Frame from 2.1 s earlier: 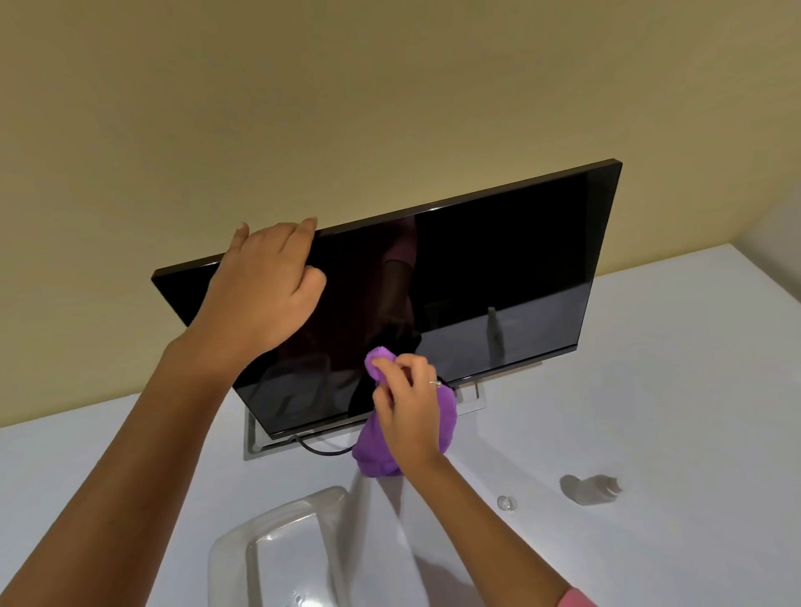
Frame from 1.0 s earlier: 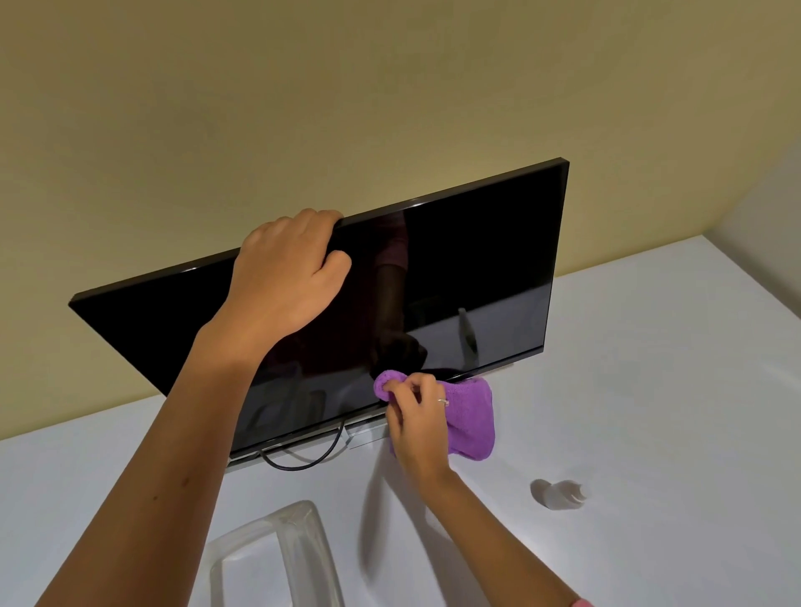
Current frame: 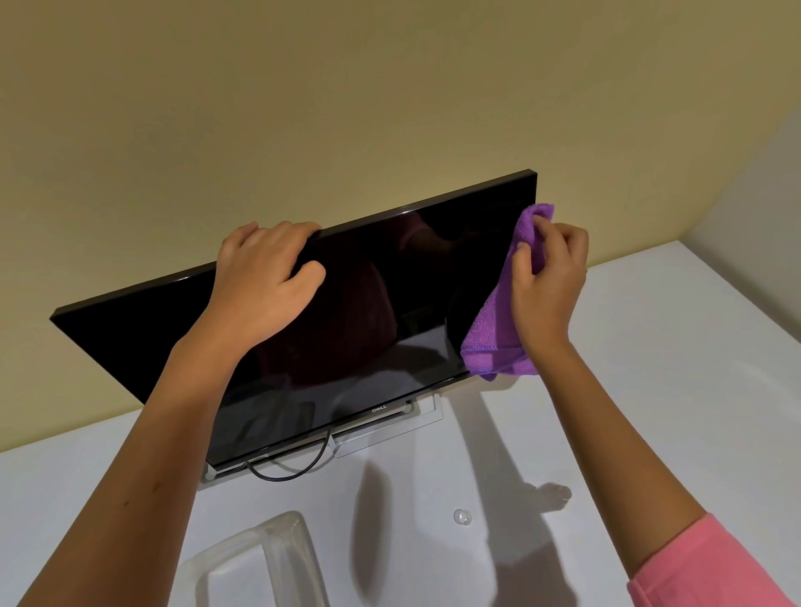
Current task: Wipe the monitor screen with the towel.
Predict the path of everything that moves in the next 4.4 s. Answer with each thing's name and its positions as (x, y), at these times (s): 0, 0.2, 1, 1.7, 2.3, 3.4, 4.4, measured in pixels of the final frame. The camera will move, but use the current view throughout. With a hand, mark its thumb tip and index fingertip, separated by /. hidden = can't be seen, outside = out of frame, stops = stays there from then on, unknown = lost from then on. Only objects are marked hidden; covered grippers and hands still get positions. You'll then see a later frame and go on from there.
purple microfiber towel: (503, 307) (499, 337) (491, 412) (499, 422) (478, 435) (438, 460) (353, 480)
left hand: (311, 262)/(317, 229) (311, 260)/(318, 229) (311, 259)/(318, 228) (310, 259)/(319, 229) (258, 279)/(265, 235) (120, 336)/(118, 281) (118, 334)/(120, 279)
right hand: (529, 247)/(534, 221) (524, 280)/(530, 258) (524, 368)/(519, 359) (500, 365)/(491, 366) (486, 373)/(478, 377) (414, 404)/(413, 405) (299, 452)/(293, 432)

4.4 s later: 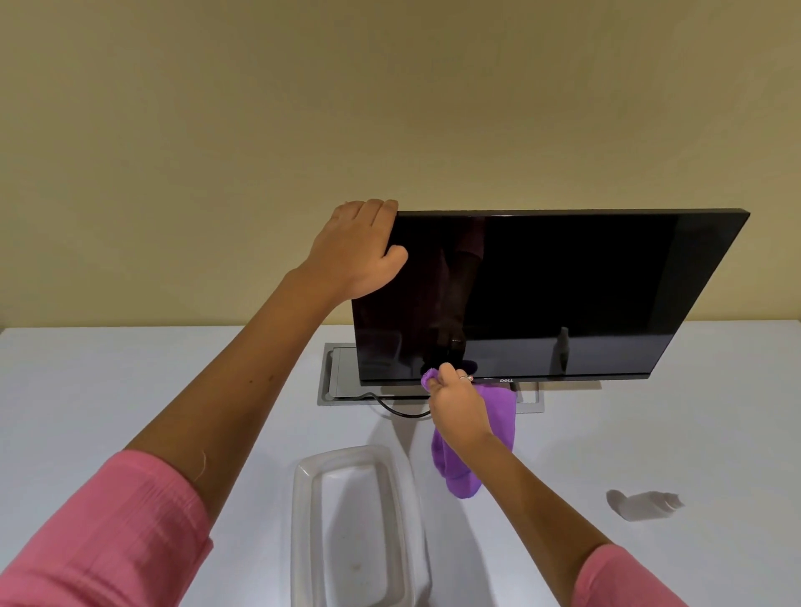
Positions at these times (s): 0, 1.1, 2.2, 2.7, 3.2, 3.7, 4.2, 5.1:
purple microfiber towel: (482, 432) (428, 436) (441, 419) (511, 355) (449, 363) (497, 351) (479, 324) (591, 299)
left hand: (393, 246)/(387, 206) (389, 250)/(387, 212) (388, 231)/(395, 201) (387, 233)/(394, 203) (385, 233)/(394, 204) (386, 234)/(394, 202) (390, 228)/(390, 209) (513, 231)/(509, 201)
right hand: (438, 395)/(432, 377) (369, 403)/(369, 393) (487, 383)/(483, 375) (553, 292)/(561, 280) (389, 384)/(368, 343) (516, 305)/(532, 270) (408, 324)/(402, 290) (520, 290)/(531, 242)

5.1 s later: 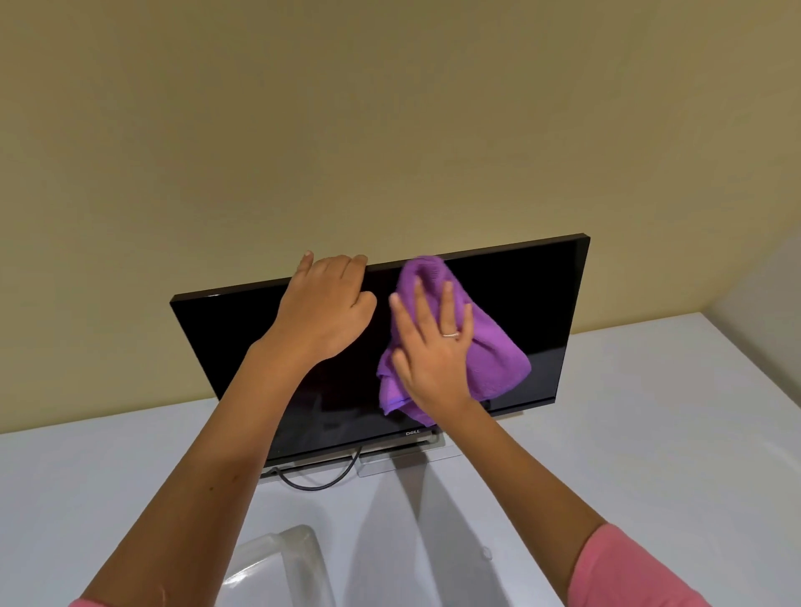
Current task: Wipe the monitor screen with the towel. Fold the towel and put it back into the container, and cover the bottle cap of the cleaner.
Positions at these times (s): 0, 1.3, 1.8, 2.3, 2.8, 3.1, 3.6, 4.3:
purple microfiber towel: (461, 344) (486, 403) (467, 413) (498, 437) (449, 478) (430, 514) outside outside
left hand: (361, 289)/(362, 256) (353, 291)/(359, 284) (352, 290)/(362, 284) (358, 288)/(370, 265) (358, 290)/(366, 266) (343, 321)/(347, 272) (425, 580)/(424, 544) (426, 577)/(426, 560)
right hand: (392, 344)/(389, 295) (457, 390)/(480, 353) (431, 452)/(401, 398) (512, 406)/(545, 379) (443, 457)/(454, 409) (445, 476)/(457, 420) outside/(457, 535) (522, 580)/(507, 542)

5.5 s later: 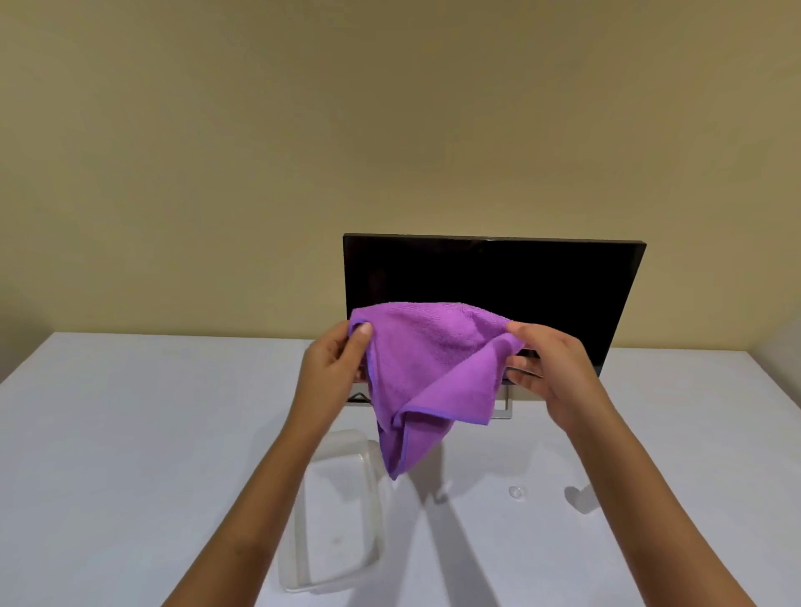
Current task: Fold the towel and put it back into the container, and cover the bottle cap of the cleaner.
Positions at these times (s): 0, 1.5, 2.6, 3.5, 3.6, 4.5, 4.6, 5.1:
purple microfiber towel: (428, 369) (431, 337) (459, 302) (510, 390) (510, 395) (506, 368) (506, 381) (497, 364)
left hand: (368, 326)/(382, 329) (281, 271)/(305, 259) (305, 243)/(302, 234) (484, 281)/(471, 289) (502, 281)/(495, 294) (447, 390)/(450, 352) (440, 387)/(431, 366) (434, 329)/(419, 308)
right hand: (506, 337)/(502, 328) (589, 319)/(584, 305) (629, 254)/(630, 252) (509, 280)/(501, 295) (497, 284)/(486, 297) (539, 307)/(526, 297) (537, 314)/(526, 308) (566, 300)/(562, 301)

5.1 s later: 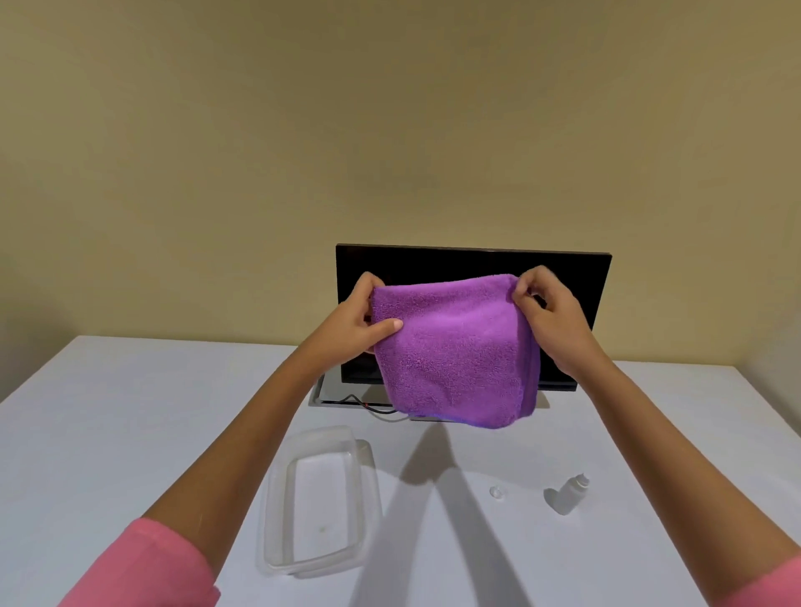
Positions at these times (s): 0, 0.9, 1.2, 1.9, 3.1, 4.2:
purple microfiber towel: (457, 350) (475, 381) (451, 368) (399, 385) (299, 495) (326, 509)
clear plastic container: (315, 501) (315, 501) (315, 501) (315, 501) (306, 493) (331, 481)
left hand: (401, 319)/(389, 301) (453, 324)/(428, 297) (431, 334)/(398, 299) (383, 389)/(356, 342) (252, 473)/(243, 475) (282, 492)/(296, 489)
right hand: (519, 296)/(513, 296) (460, 336)/(479, 278) (461, 344)/(477, 309) (419, 385)/(403, 369) (305, 511)/(314, 445) (302, 529)/(326, 483)

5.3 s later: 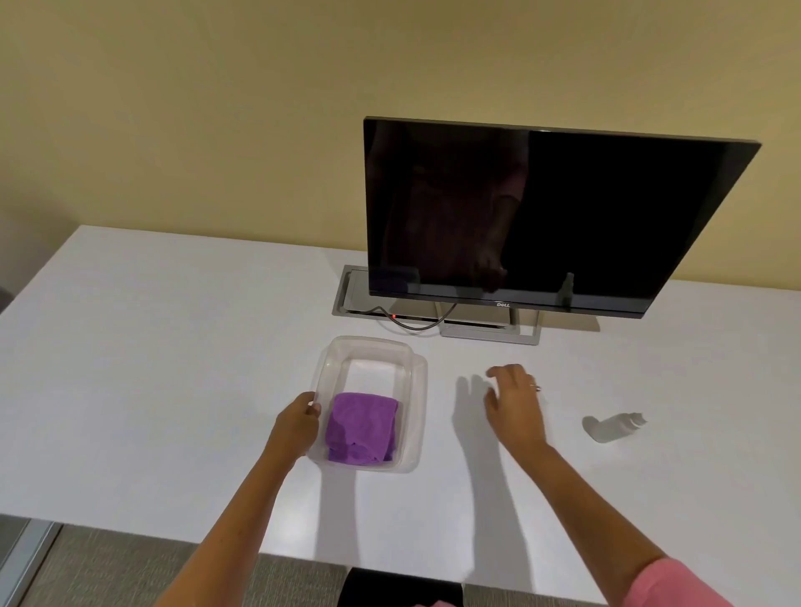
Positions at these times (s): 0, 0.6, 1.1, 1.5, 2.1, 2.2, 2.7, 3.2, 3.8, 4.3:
small clear bottle cap: hidden (535, 414) (510, 431) (488, 430) (458, 449) (460, 450) (492, 444) (514, 434) (512, 438) (462, 409)
small white spray bottle: (617, 427) (617, 427) (617, 427) (617, 427) (622, 423) (616, 424) (589, 435) (572, 459) (558, 457) (520, 447)
left hand: (311, 408)/(315, 397) (334, 413)/(327, 382) (495, 439)/(506, 406) (489, 435)/(491, 428) (459, 450)/(456, 445) (459, 451)/(457, 446) (499, 442)/(496, 435) (517, 439)/(522, 429) (512, 443)/(522, 436) (460, 412)/(469, 411)
right hand: (494, 399)/(489, 380) (548, 438)/(531, 422) (512, 432)/(511, 430) (571, 420)/(573, 406) (606, 434)/(621, 416) (604, 431)/(612, 421) (583, 451)/(581, 439) (578, 479)/(560, 437) (552, 478)/(544, 458) (499, 446)/(497, 465)

